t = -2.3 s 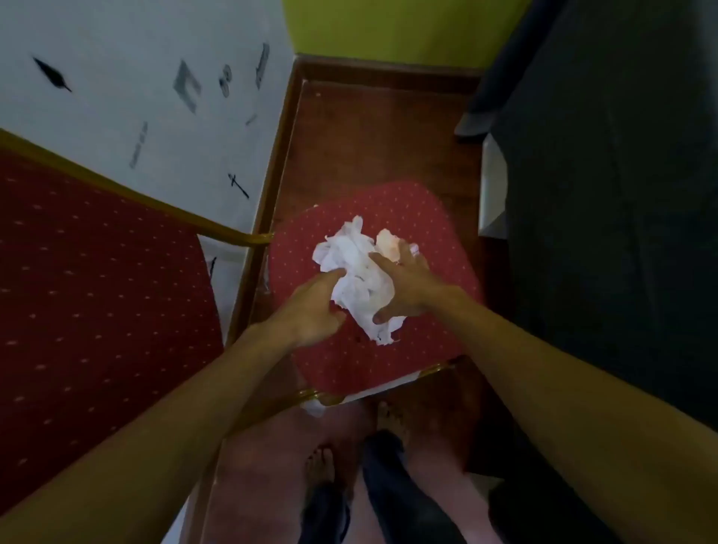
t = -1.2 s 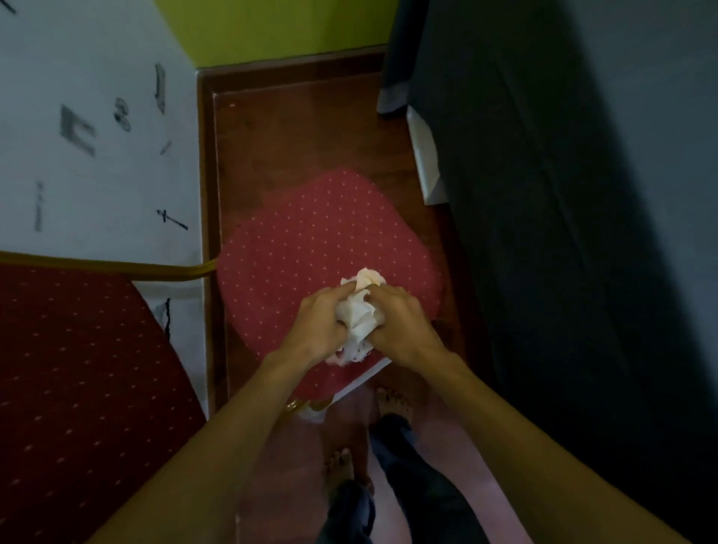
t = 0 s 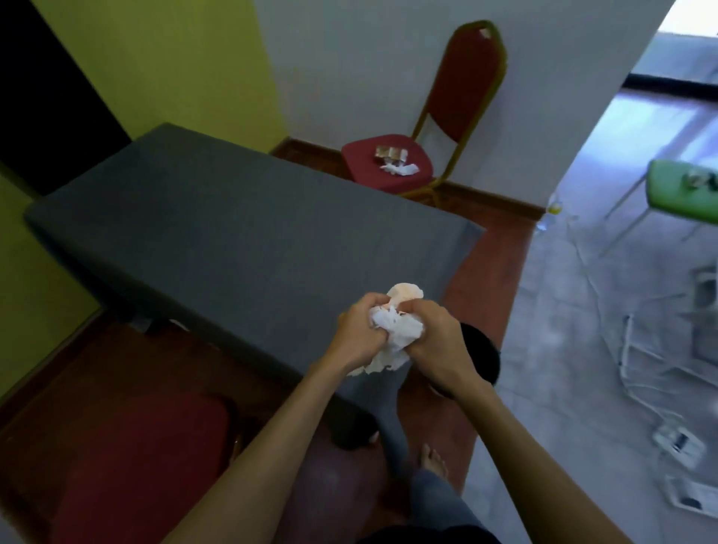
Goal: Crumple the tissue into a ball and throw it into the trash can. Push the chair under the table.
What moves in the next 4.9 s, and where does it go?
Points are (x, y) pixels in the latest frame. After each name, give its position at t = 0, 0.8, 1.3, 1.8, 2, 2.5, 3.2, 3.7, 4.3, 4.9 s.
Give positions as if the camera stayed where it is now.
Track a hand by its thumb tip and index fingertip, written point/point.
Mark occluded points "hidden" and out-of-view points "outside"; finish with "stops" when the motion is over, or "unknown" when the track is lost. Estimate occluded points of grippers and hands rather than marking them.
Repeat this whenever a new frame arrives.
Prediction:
large crumpled white tissue wad: (394, 325) (476, 333) (457, 359) stops
red chair with gold frame: (135, 482) (135, 482) (135, 482) (135, 482) (135, 482) (135, 482) (135, 482) (135, 482) outside (127, 489)
left hand: (388, 319)/(395, 302) (470, 330)/(472, 317) (454, 358)/(453, 345) (471, 341)/(476, 330) (481, 322)/(487, 310) (365, 330)/(369, 310) outside outside outside outside
right hand: (392, 331)/(396, 314) (479, 331)/(480, 328) (465, 374)/(468, 365) (482, 361)/(480, 346) (492, 347)/(487, 332) (408, 332)/(401, 318) outside outside outside outside

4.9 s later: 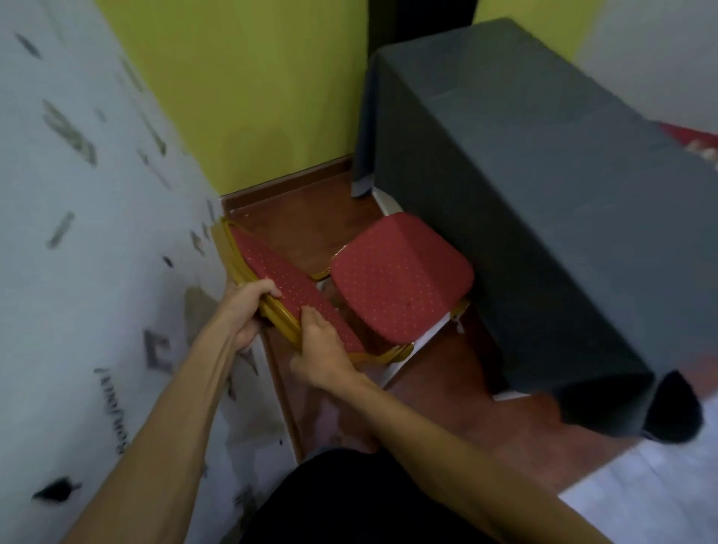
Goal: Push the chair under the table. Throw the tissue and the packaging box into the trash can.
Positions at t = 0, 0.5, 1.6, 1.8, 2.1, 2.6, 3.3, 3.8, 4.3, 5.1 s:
red chair with gold frame: (353, 294) (403, 257) (412, 194) (414, 196) (417, 201) (425, 216) (425, 216) (425, 216) hidden hidden
left hand: (281, 297)/(278, 271) (371, 239)/(360, 216) (437, 167)/(432, 162) (437, 167)/(432, 163) (437, 163)/(412, 145) (460, 207)/(430, 187) outside outside outside outside
right hand: (293, 358)/(306, 310) (378, 293)/(387, 255) (440, 214)/(445, 184) (440, 214)/(443, 187) (442, 214)/(446, 188) (494, 250)/(507, 233) outside outside outside outside

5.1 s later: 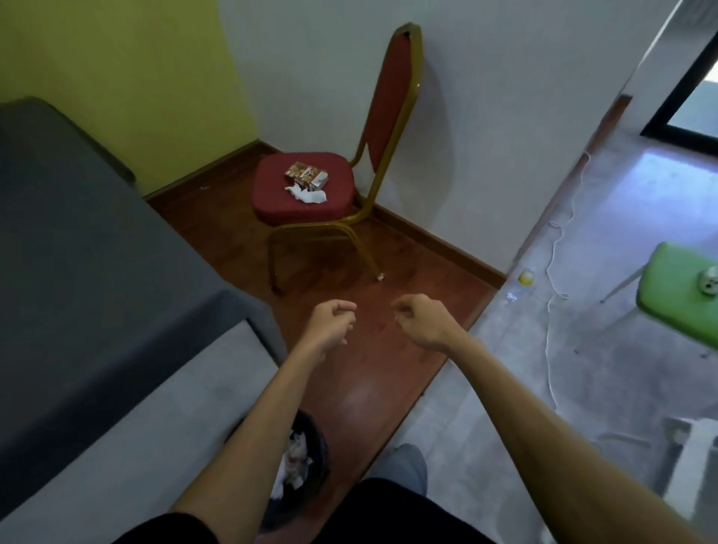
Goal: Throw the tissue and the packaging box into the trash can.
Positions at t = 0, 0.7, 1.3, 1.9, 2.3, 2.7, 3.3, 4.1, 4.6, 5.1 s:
small white tissue: (307, 195) (307, 195) (307, 195) (307, 195) (307, 195) (307, 193) (295, 209) (212, 145) (120, 203) (165, 346)
brown snack packaging box: (306, 176) (306, 176) (306, 176) (306, 176) (306, 176) (303, 179) (310, 186) (224, 158) (124, 233) (172, 373)
left hand: (351, 316)/(358, 308) (317, 196)/(320, 193) (297, 117)/(297, 119) (275, 114)/(277, 117) (294, 146)/(298, 152) (305, 179)/(297, 177) (295, 197)/(292, 199) (223, 128)/(204, 133) (131, 182)/(120, 190) (181, 317)/(169, 330)
right hand: (401, 315)/(394, 306) (372, 201)/(367, 199) (340, 124)/(333, 130) (307, 122)/(304, 132) (310, 140)/(314, 149) (303, 170)/(310, 165) (305, 175)/(313, 167) (227, 119)/(210, 110) (123, 156)/(85, 158) (168, 305)/(122, 317)

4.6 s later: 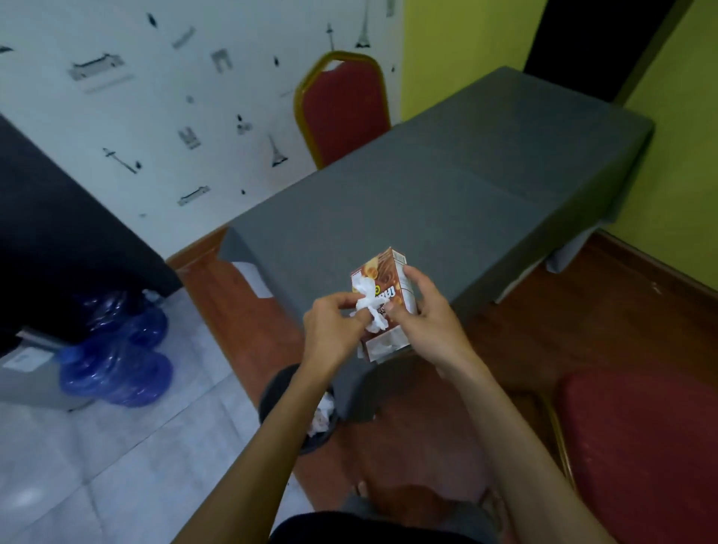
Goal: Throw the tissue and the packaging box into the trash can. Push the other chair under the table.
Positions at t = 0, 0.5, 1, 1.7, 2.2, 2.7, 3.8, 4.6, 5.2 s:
red chair with gold frame: (651, 460) (651, 460) (651, 460) (651, 460) (651, 460) (651, 460) (651, 460) (658, 507) (605, 428)
small white tissue: (370, 301) (274, 354) (259, 399) (282, 400) (255, 391) hidden hidden hidden hidden
brown snack packaging box: (387, 294) (297, 343) (283, 391) (305, 403) (314, 416) stops
left hand: (370, 312)/(370, 302) (278, 367)/(280, 356) (256, 411)/(265, 404) (283, 408)/(282, 402) (251, 398)/(256, 383) (351, 372)/(359, 349) outside outside outside
right hand: (381, 304)/(396, 268) (281, 358)/(289, 324) (264, 395)/(279, 380) (291, 405)/(300, 388) (270, 401)/(276, 381) (387, 384)/(398, 358) outside outside outside

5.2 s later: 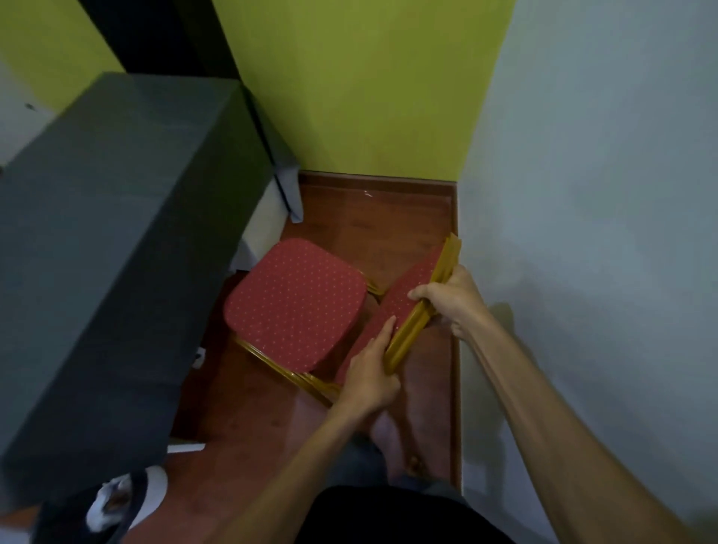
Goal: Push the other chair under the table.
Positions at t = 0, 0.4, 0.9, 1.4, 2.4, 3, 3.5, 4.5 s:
red chair with gold frame: (346, 320) (316, 301) (310, 298) (313, 297) (240, 285) (244, 282) (225, 274) (241, 261)
left hand: (393, 377)/(393, 312) (343, 321)/(338, 264) (352, 292)/(339, 242) (369, 287)/(351, 237) (257, 263)/(244, 228) (242, 234)/(227, 222) (205, 221)/(193, 220) (211, 230)/(192, 224)
right hand: (405, 294)/(420, 279) (348, 242)/(361, 227) (354, 215)/(357, 215) (370, 206)/(369, 205) (252, 184)/(272, 183) (227, 171)/(243, 187) (191, 164)/(210, 185) (190, 172)/(209, 187)

